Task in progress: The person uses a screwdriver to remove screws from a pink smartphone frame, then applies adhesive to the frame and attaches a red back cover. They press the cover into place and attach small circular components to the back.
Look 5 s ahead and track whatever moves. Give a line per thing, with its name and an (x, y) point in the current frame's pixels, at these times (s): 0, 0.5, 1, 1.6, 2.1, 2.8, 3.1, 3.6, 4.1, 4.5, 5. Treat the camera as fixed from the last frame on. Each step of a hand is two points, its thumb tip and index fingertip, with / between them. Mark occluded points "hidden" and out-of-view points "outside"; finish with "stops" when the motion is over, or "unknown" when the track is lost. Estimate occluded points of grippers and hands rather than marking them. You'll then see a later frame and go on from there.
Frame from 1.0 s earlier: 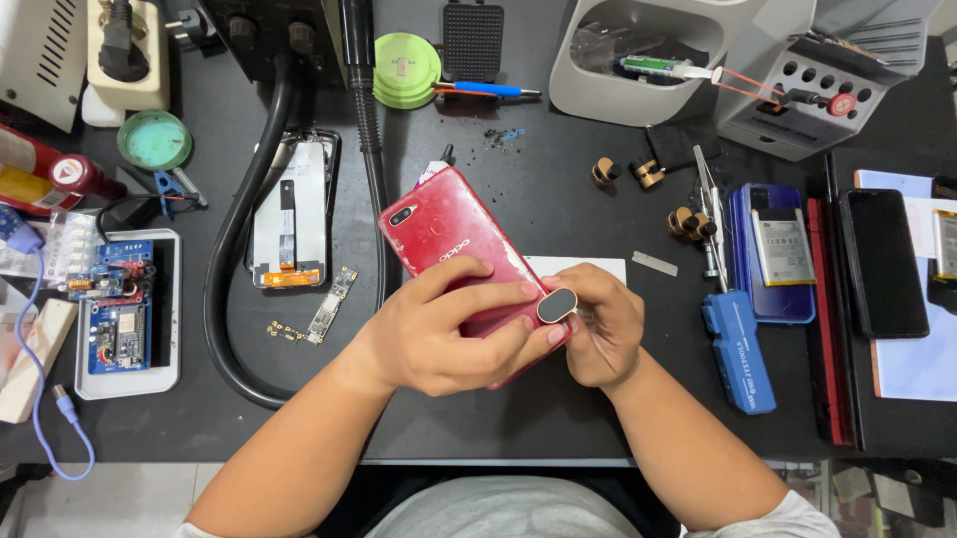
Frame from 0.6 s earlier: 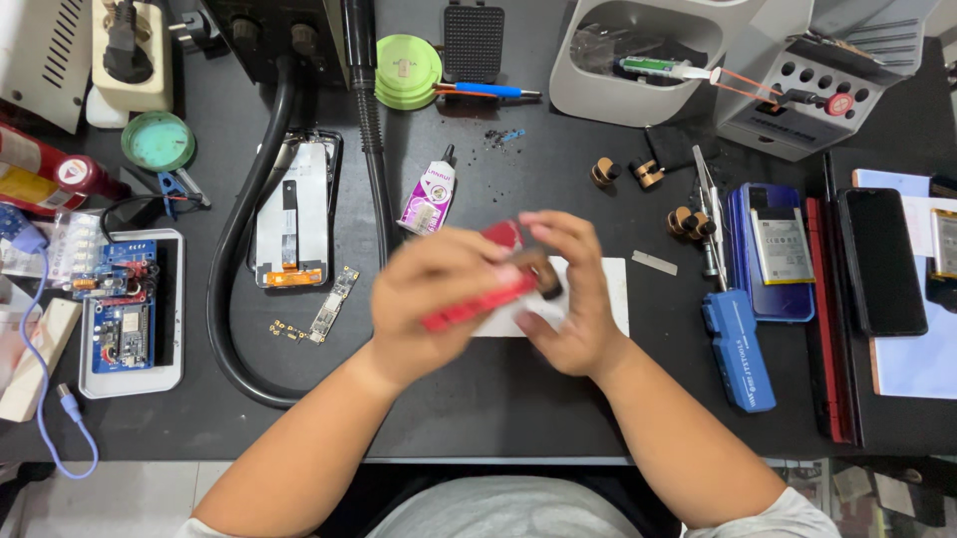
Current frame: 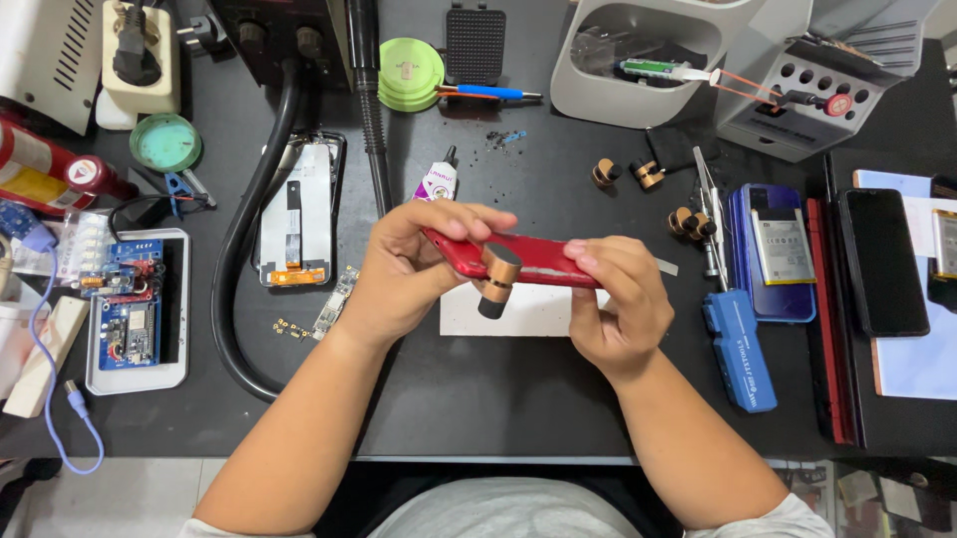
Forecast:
red smartphone: (511, 259) (474, 249) (458, 203) (460, 207) (463, 209) (465, 211) (464, 210) (475, 198) stops
small copper clamp with black knob: (498, 279) (482, 227) (480, 142) (486, 135) (487, 137) (491, 138) (488, 138) (507, 128) (508, 133) (510, 138) (514, 140)
small copper clamp with black knob: (606, 173) (606, 173) (606, 173) (613, 179) (617, 217) (607, 233) (606, 237) (569, 216) (536, 251) (535, 260) (529, 258)
left hand: (471, 270)/(458, 234) (524, 288)/(532, 236) (500, 238)/(501, 215) (496, 239)/(487, 205) (496, 240)/(486, 203) (500, 241)/(490, 203) (498, 242)/(492, 208) (488, 232)/(477, 185) (476, 235)/(469, 177) (489, 235)/(465, 169) (491, 234)/(467, 175)
right hand: (569, 269)/(583, 255) (539, 281)/(549, 257) (541, 241)/(547, 224) (622, 172)/(625, 147) (629, 220)/(633, 180) (616, 220)/(606, 207) (616, 225)/(609, 214) (569, 230)/(573, 204) (538, 270)/(554, 239) (534, 272)/(552, 246) (528, 274)/(539, 247)

